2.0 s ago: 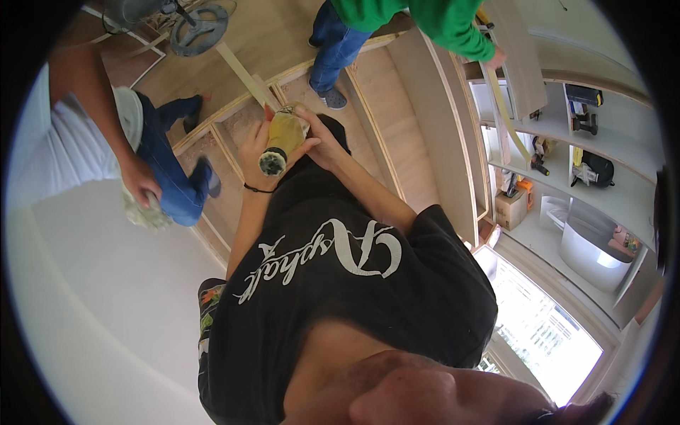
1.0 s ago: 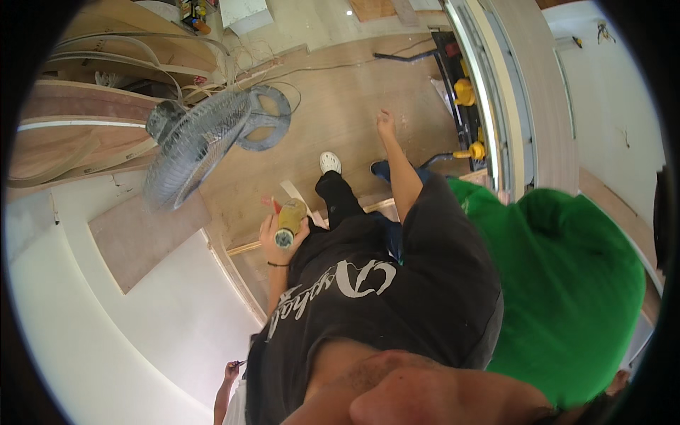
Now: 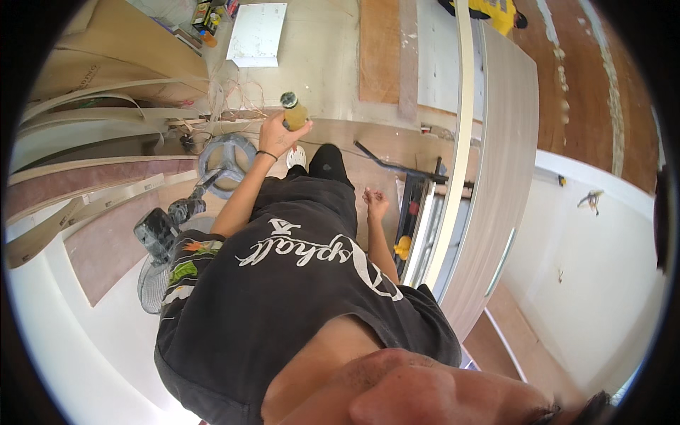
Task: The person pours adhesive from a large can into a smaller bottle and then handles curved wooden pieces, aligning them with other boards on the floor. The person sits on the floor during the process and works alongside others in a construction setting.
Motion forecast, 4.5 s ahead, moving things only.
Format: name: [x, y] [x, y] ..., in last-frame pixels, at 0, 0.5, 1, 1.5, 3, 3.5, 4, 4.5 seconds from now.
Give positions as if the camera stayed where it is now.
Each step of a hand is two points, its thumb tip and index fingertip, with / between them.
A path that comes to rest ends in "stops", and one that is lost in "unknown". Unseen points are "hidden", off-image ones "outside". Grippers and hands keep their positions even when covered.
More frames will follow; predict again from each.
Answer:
small plastic glue bottle: [294, 115] [266, 42] outside outside outside outside outside outside
dark bottle cap: [289, 100] [255, 34] outside outside outside outside outside outside
red glue spreader card: [278, 148] [275, 74] [280, 18] outside outside outside outside outside
left hand: [309, 124]/[297, 120] [285, 39]/[267, 44] outside/[266, 2] outside outside outside outside outside
right hand: [367, 187]/[370, 191] [377, 85]/[382, 96] [362, 2]/[374, 6] outside outside outside outside outside

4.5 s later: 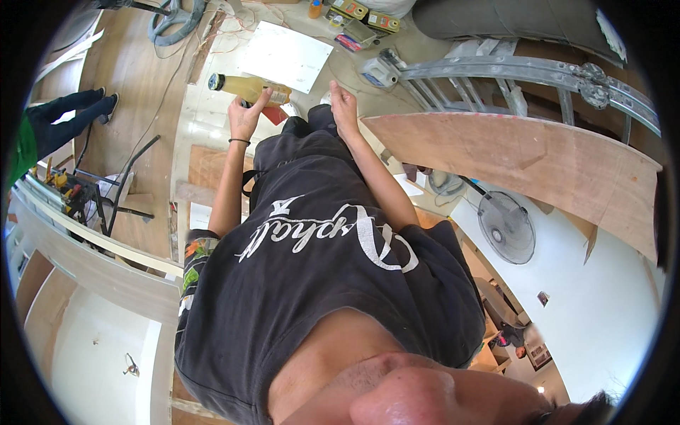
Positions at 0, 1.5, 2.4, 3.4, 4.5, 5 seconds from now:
small plastic glue bottle: [251, 88] [279, 31] [295, 128] [288, 74] [288, 53] [288, 53]
dark bottle cap: [216, 82] [275, 30] [284, 132] [286, 64] [288, 48] [288, 48]
red glue spreader card: [274, 114] [354, 49] [351, 34] [351, 34] hidden hidden
left hand: [269, 90]/[261, 93] [283, 35]/[273, 43] [301, 131]/[290, 140] [294, 79]/[281, 85] [314, 61]/[306, 52] [329, 65]/[328, 61]
right hand: [332, 84]/[330, 101] [374, 47]/[371, 44] [368, 38]/[373, 33] [337, 79]/[341, 77] [336, 62]/[338, 55] [327, 57]/[317, 53]

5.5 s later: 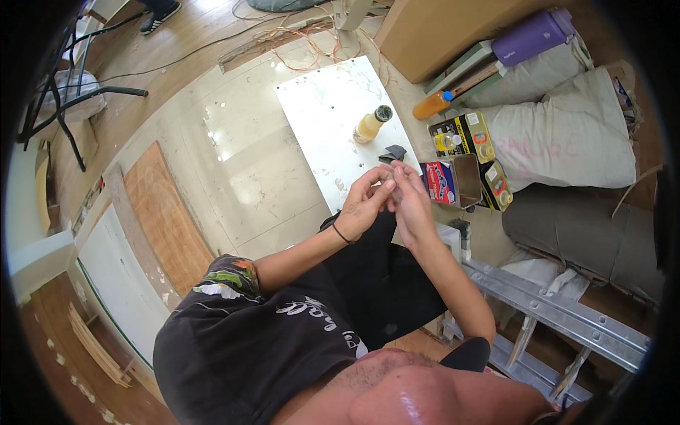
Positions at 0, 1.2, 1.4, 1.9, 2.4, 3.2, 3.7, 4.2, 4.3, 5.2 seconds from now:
small plastic glue bottle: [370, 126] [366, 133] [369, 149] [358, 203] [340, 239] [301, 161] [269, 160] [283, 167] [289, 164] [320, 149]
dark bottle cap: [384, 113] [379, 115] [390, 128] [376, 210] [329, 269] [351, 147] [301, 145] [320, 158] [323, 157] [340, 149]
left hand: [389, 177]/[391, 179] [377, 137]/[365, 123] [379, 155]/[368, 137] [373, 210]/[366, 184] [347, 266]/[365, 237] [317, 166]/[312, 148] [283, 160]/[278, 142] [292, 172]/[286, 153] [296, 172]/[291, 152] [328, 160]/[331, 139]
right hand: [400, 165]/[389, 163] [362, 123]/[385, 124] [352, 135]/[383, 137] [348, 206]/[387, 200] [326, 255]/[377, 245] [368, 138]/[372, 129] [325, 128]/[335, 98] [319, 162]/[341, 156] [319, 161]/[340, 153] [337, 133]/[345, 106]

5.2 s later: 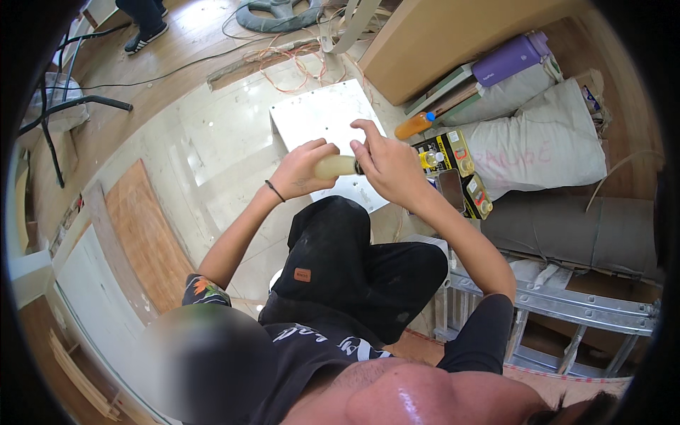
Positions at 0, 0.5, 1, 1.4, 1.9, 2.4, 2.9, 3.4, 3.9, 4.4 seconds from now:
small plastic glue bottle: [330, 167] [341, 155] [348, 152] [347, 148] [345, 137] stops
dark bottle cap: [360, 165] [366, 147] [365, 145] [383, 131] [401, 117] [366, 154] stops
left hand: [331, 178]/[334, 158] [349, 164]/[345, 144] [357, 160]/[351, 140] [357, 155]/[351, 136] [358, 150]/[337, 121] [334, 181]/[322, 166] [373, 343]/[367, 358] [338, 260]/[331, 271] [339, 188]/[342, 190] [326, 178]/[321, 193]
right hand: [350, 151]/[356, 126] [357, 156]/[362, 122] [357, 151]/[362, 128] [358, 144]/[364, 130] [393, 136]/[389, 122] [362, 162]/[366, 136] [376, 152]/[392, 129] [414, 141]/[421, 136] [413, 160]/[417, 154] [441, 149]/[463, 141]

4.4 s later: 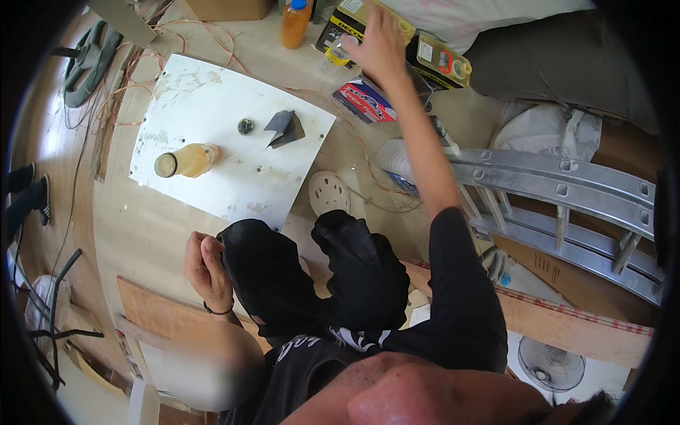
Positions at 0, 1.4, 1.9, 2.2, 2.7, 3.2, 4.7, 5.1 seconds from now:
large black and yellow adhesive can: [367, 21] outside [362, 13] outside outside outside [254, 6] [243, 4]
left hand: [199, 238]/[214, 246] [415, 40]/outside [318, 80]/[210, 15] [301, 64]/outside [104, 112]/[76, 100] [117, 190]/[108, 178] unknown

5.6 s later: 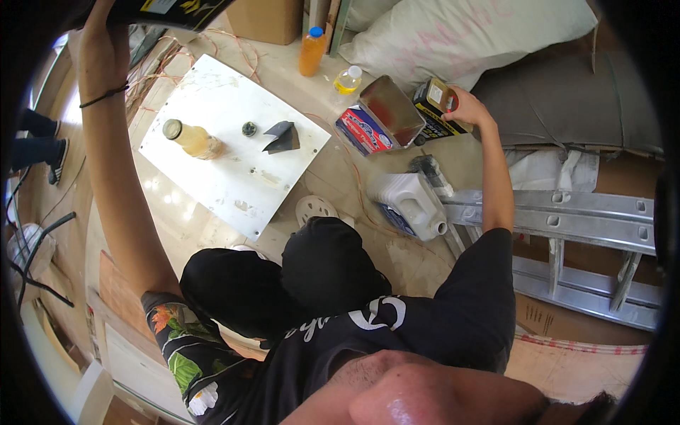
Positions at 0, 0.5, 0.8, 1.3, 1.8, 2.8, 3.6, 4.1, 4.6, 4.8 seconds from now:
small plastic glue bottle: [193, 140] [193, 140] [193, 140] [211, 120] [213, 123] [215, 119] [215, 111] stops
large black and yellow adhesive can: [170, 11] outside outside [219, 46] [214, 46] [207, 38] [211, 15] [193, 26] [202, 16] [199, 20]

